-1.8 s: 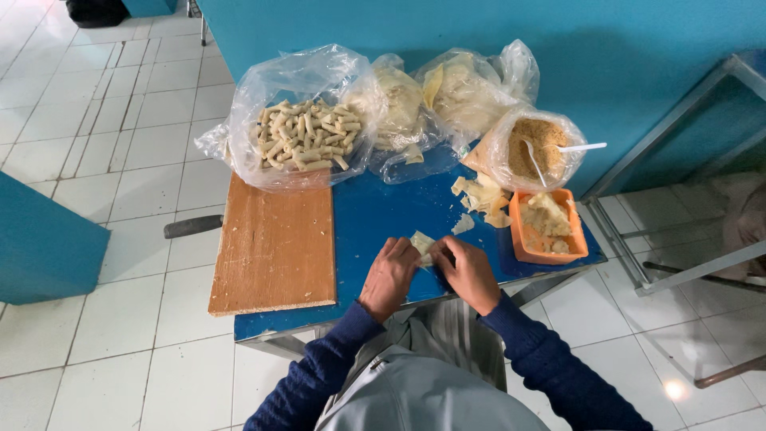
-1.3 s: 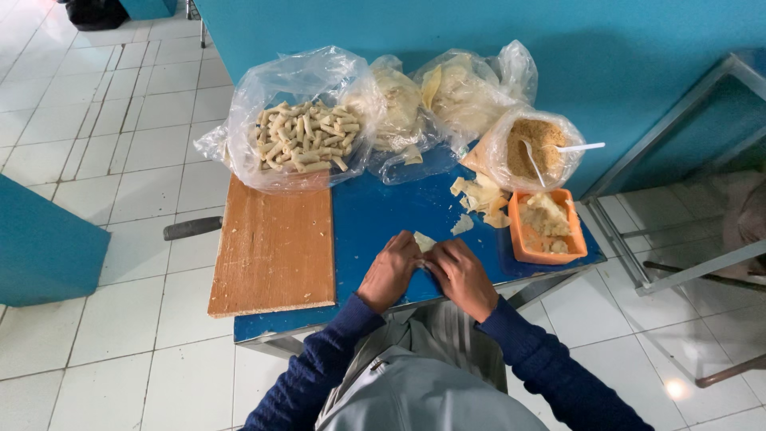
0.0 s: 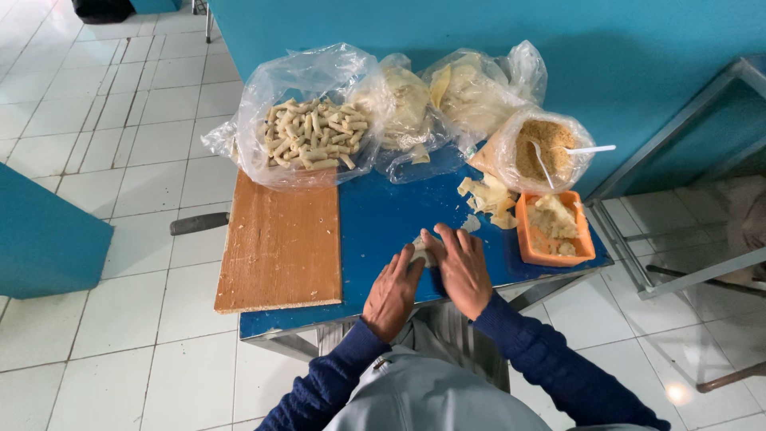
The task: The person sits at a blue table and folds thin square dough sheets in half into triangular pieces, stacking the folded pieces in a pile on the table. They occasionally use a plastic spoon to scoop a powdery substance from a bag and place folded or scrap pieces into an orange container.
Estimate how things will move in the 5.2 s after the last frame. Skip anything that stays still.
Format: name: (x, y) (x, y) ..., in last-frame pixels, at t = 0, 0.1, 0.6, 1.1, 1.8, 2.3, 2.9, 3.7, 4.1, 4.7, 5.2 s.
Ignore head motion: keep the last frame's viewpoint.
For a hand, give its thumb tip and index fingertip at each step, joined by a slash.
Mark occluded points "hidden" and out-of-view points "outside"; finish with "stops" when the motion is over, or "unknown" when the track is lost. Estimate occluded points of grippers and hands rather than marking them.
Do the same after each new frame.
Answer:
small dough scrap: (470, 223) (470, 223) (470, 223) (470, 223) (429, 247) hidden hidden hidden hidden hidden hidden
white plastic spoon: (542, 164) (542, 164) (542, 164) (542, 164) (542, 164) (542, 164) (540, 153) (536, 165) (505, 197) (443, 249) (512, 203)
left hand: (412, 280)/(418, 260) (414, 280)/(421, 258) (427, 282)/(434, 258) (432, 285)/(439, 262) (404, 264)/(406, 252) (416, 262)/(420, 252) (412, 258)/(397, 248) (410, 254)/(406, 251) (410, 258)/(403, 239) (411, 252)/(405, 236) (423, 264)/(416, 243)
right hand: (439, 256)/(424, 228) (440, 249)/(422, 222) (424, 240)/(421, 235) (417, 145)/(411, 141) (442, 246)/(442, 242) (464, 230)/(459, 225) (546, 157)/(555, 154) (542, 169)/(544, 166) (512, 202)/(512, 194) (462, 254)/(456, 246) (525, 213)/(523, 208)

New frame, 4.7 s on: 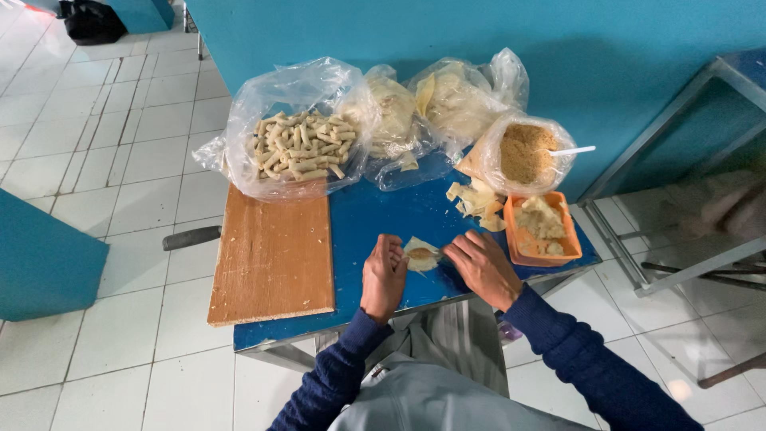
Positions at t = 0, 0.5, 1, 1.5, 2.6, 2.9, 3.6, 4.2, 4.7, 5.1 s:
thin dough wrapper: (420, 255) (423, 255) (424, 253) (421, 254) (418, 248) (418, 252) (417, 248) (414, 247) (411, 237) (416, 230)
white plastic spoon: (436, 254) (500, 205) (529, 171) stops
left hand: (405, 258)/(397, 242) (417, 269)/(409, 249) (417, 267)/(411, 249) (414, 264)/(411, 250) (416, 266)/(414, 258) (412, 250)/(410, 247) (412, 255)/(410, 249) (408, 254)/(411, 243) (387, 249)/(393, 233) (389, 257)/(392, 238)
right hand: (455, 258)/(448, 250) (514, 216)/(512, 211) (455, 260)/(459, 250) (436, 271)/(432, 249) (431, 252)/(431, 247) (427, 248)/(429, 241) (422, 256)/(423, 249) (434, 251)/(422, 240) (435, 245)/(418, 228) (424, 230)/(414, 217)

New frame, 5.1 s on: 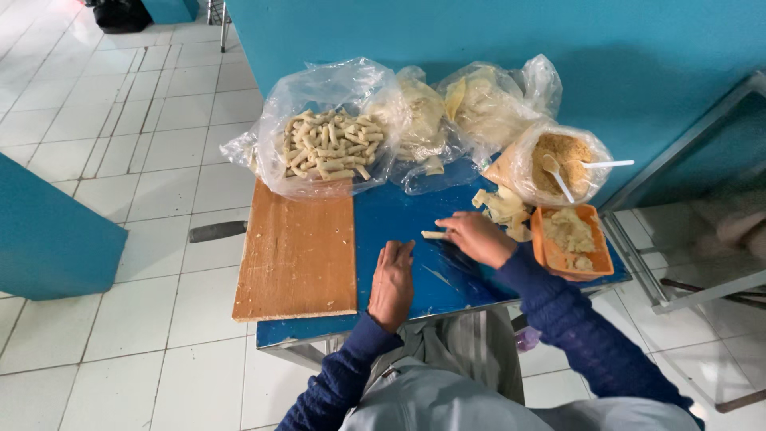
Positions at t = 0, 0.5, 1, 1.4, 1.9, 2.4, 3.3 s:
stack of dough sheets: hidden hidden hidden (422, 131) (428, 137) (453, 213) (443, 269)
left hand: (409, 260)/(412, 242) (414, 266)/(417, 247) (411, 267)/(413, 247) (413, 269)/(414, 249) (413, 268)/(413, 248) (430, 253)/(414, 224) (432, 272)/(419, 247)
right hand: (443, 234)/(434, 221) (459, 192)/(455, 193) (419, 116)/(425, 89) (399, 121)/(427, 106) (436, 113)/(441, 113) (475, 206)/(469, 190) (461, 273)/(464, 269)

